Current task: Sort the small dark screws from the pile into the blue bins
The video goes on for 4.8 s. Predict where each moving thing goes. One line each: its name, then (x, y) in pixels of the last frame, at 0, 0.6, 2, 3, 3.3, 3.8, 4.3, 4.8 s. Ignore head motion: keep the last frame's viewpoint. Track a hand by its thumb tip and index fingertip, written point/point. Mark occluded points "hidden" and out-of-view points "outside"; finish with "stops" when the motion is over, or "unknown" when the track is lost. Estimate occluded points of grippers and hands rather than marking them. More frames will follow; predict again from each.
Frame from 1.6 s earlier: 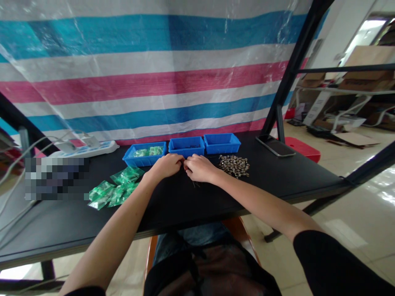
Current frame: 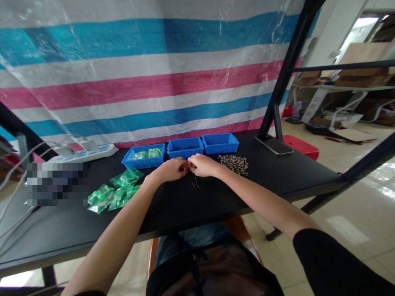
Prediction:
small dark screw: (188, 167) (191, 167) (188, 160) (188, 159) stops
left hand: (184, 171)/(185, 171) (186, 171)/(189, 170) (185, 162)/(185, 162) (186, 161)/(186, 162) stops
right hand: (191, 168)/(190, 169) (195, 166)/(192, 168) (191, 159)/(190, 158) (190, 157)/(189, 157) (192, 157)/(190, 158) stops

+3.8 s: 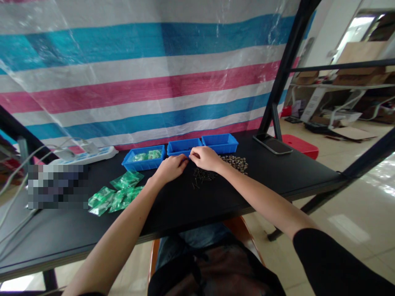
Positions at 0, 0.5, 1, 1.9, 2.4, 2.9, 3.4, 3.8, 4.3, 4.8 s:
right hand: (190, 156)/(191, 159) (191, 157)/(189, 157) (190, 155)/(189, 157) (190, 155)/(189, 157) (191, 152)/(191, 157) (190, 148)/(192, 157) (189, 150)/(191, 158) (189, 151)/(191, 159) (189, 154)/(190, 161) (189, 154)/(190, 161)

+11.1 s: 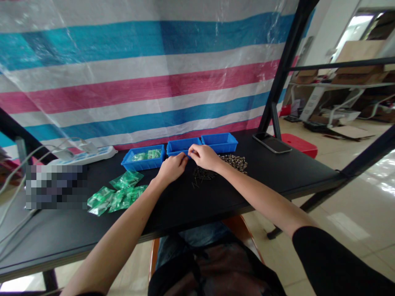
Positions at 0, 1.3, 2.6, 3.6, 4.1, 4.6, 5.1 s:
small dark screw: (188, 155) (199, 144) hidden hidden hidden hidden hidden
small dark screw: hidden (191, 166) (187, 159) stops
left hand: (187, 158)/(186, 161) (191, 165)/(191, 166) (184, 160)/(185, 160) (188, 159)/(188, 167) stops
right hand: (189, 154)/(189, 155) (199, 145)/(198, 147) (189, 158)/(189, 159) (189, 155)/(187, 156) stops

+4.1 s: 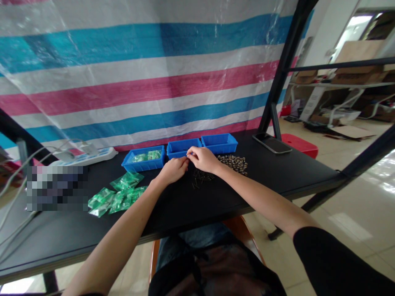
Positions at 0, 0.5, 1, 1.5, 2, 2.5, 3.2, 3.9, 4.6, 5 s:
left hand: (188, 160)/(188, 168) (188, 160)/(187, 169) (187, 159)/(185, 167) (189, 160)/(187, 170) (189, 159)/(188, 170) (186, 158)/(187, 165) (188, 159)/(187, 165) (187, 159)/(187, 165) (187, 157)/(185, 164) (187, 158)/(187, 157)

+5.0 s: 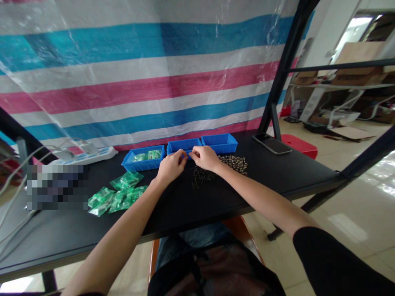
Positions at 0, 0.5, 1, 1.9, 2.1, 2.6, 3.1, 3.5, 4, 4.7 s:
small dark screw: (188, 155) (188, 154) (199, 145) hidden hidden hidden hidden hidden hidden hidden
small dark screw: hidden hidden (193, 167) (187, 158) stops
left hand: (187, 157)/(187, 157) (185, 156)/(186, 158) (192, 168)/(192, 167) (185, 159)/(185, 160) (186, 158)/(186, 159) (188, 160)/(190, 163) (188, 162)/(187, 168) (187, 161)/(185, 170) (188, 160)/(189, 167) (188, 158)/(185, 169)
right hand: (189, 154)/(193, 158) (190, 155)/(189, 156) (200, 144)/(200, 145) (188, 158)/(188, 159) stops

